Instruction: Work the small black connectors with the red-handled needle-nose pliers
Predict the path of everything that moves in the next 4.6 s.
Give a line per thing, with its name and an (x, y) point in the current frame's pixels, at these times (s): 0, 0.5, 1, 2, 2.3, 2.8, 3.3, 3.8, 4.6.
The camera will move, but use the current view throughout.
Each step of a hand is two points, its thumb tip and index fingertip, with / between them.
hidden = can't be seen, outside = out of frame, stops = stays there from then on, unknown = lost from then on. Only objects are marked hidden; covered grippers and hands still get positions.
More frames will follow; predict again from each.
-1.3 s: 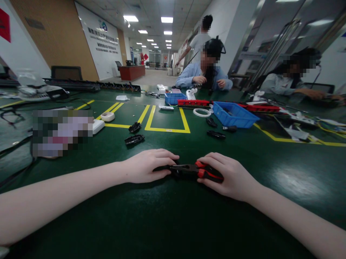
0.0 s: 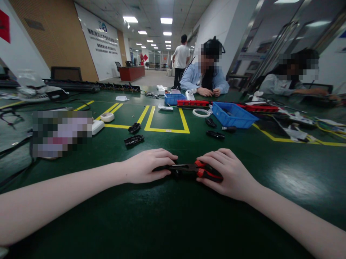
red-handled needle-nose pliers: (197, 170) (198, 170) (198, 169) (198, 167) (198, 168) (197, 169) (197, 170) (200, 170) (205, 161)
left hand: (168, 173)/(176, 169) (169, 174)/(174, 168) (169, 173)/(173, 167) (170, 174)/(168, 166) (171, 175)/(168, 165) (170, 179)/(174, 162) (169, 176)/(171, 166) (170, 177)/(176, 164) (170, 169)/(178, 165)
right hand: (199, 176)/(197, 162) (199, 176)/(198, 161) (200, 176)/(197, 161) (200, 173)/(198, 157) (201, 174)/(198, 159) (200, 175)/(198, 160) (199, 176)/(196, 160) (203, 175)/(197, 156) (208, 166)/(202, 147)

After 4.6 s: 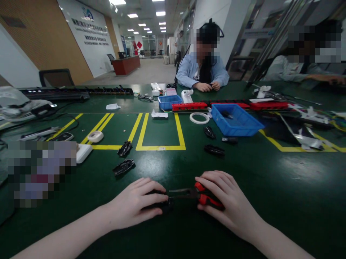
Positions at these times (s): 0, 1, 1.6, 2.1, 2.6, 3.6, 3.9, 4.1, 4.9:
small black connector: (161, 204) (171, 192) (170, 199) (165, 200) stops
left hand: (159, 208)/(168, 200) (165, 194)/(178, 191) (167, 204)/(177, 200) (169, 206)/(177, 200) (169, 203)/(176, 195) stops
right hand: (202, 200)/(194, 178) (203, 209)/(198, 184) (204, 196)/(195, 182) (202, 202)/(197, 184) (204, 199)/(197, 181) (204, 199)/(198, 182) (205, 200)/(200, 181) (203, 205)/(196, 186) (204, 203)/(198, 185)

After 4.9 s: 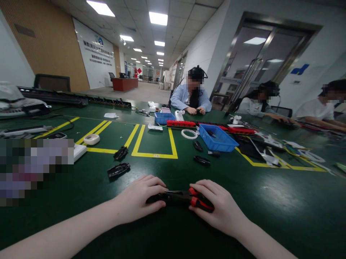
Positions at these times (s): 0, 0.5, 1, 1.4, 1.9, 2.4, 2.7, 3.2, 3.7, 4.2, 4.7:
red-handled needle-nose pliers: (191, 199) (189, 198) (190, 201) (189, 200) (196, 187) (191, 184) (191, 193) (193, 191) (190, 187) (196, 179) (191, 191)
small black connector: (160, 198) (160, 197) (160, 199) (159, 199) (158, 197) (158, 197) (157, 197) (158, 197) (157, 192) (156, 193) (154, 189)
left hand: (164, 202)/(171, 195) (162, 203)/(170, 192) (162, 207)/(167, 191) (164, 209)/(164, 195) (166, 209)/(164, 191) (165, 208)/(164, 192) (164, 208)/(164, 192) (164, 207)/(166, 191) (157, 194)/(168, 186) (163, 206)/(166, 185) (160, 196)/(162, 168)
right hand: (194, 204)/(189, 187) (192, 205)/(188, 187) (192, 208)/(188, 189) (190, 208)/(187, 189) (198, 194)/(193, 179) (201, 191)/(193, 181) (196, 198)/(189, 180) (202, 203)/(196, 180) (196, 197)/(197, 182) (200, 187)/(199, 172) (198, 195)/(196, 178)

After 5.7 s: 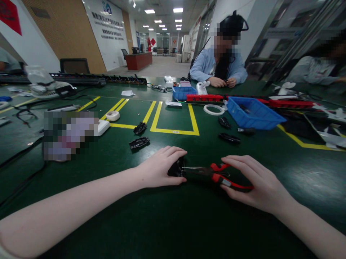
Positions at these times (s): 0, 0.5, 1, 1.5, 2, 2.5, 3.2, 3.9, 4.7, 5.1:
left hand: (184, 179)/(190, 153) (184, 182)/(192, 156) (185, 182)/(193, 157) (185, 181)/(193, 165) (186, 182)/(193, 166) (184, 183)/(193, 169) (186, 183)/(194, 165) (187, 182)/(188, 165) (186, 179)/(186, 170) (183, 178)/(187, 167)
right hand: (225, 182)/(221, 160) (222, 183)/(217, 162) (222, 183)/(219, 165) (218, 185)/(216, 161) (221, 180)/(218, 164) (220, 185)/(217, 167) (222, 185)/(220, 167) (225, 186)/(222, 167) stops

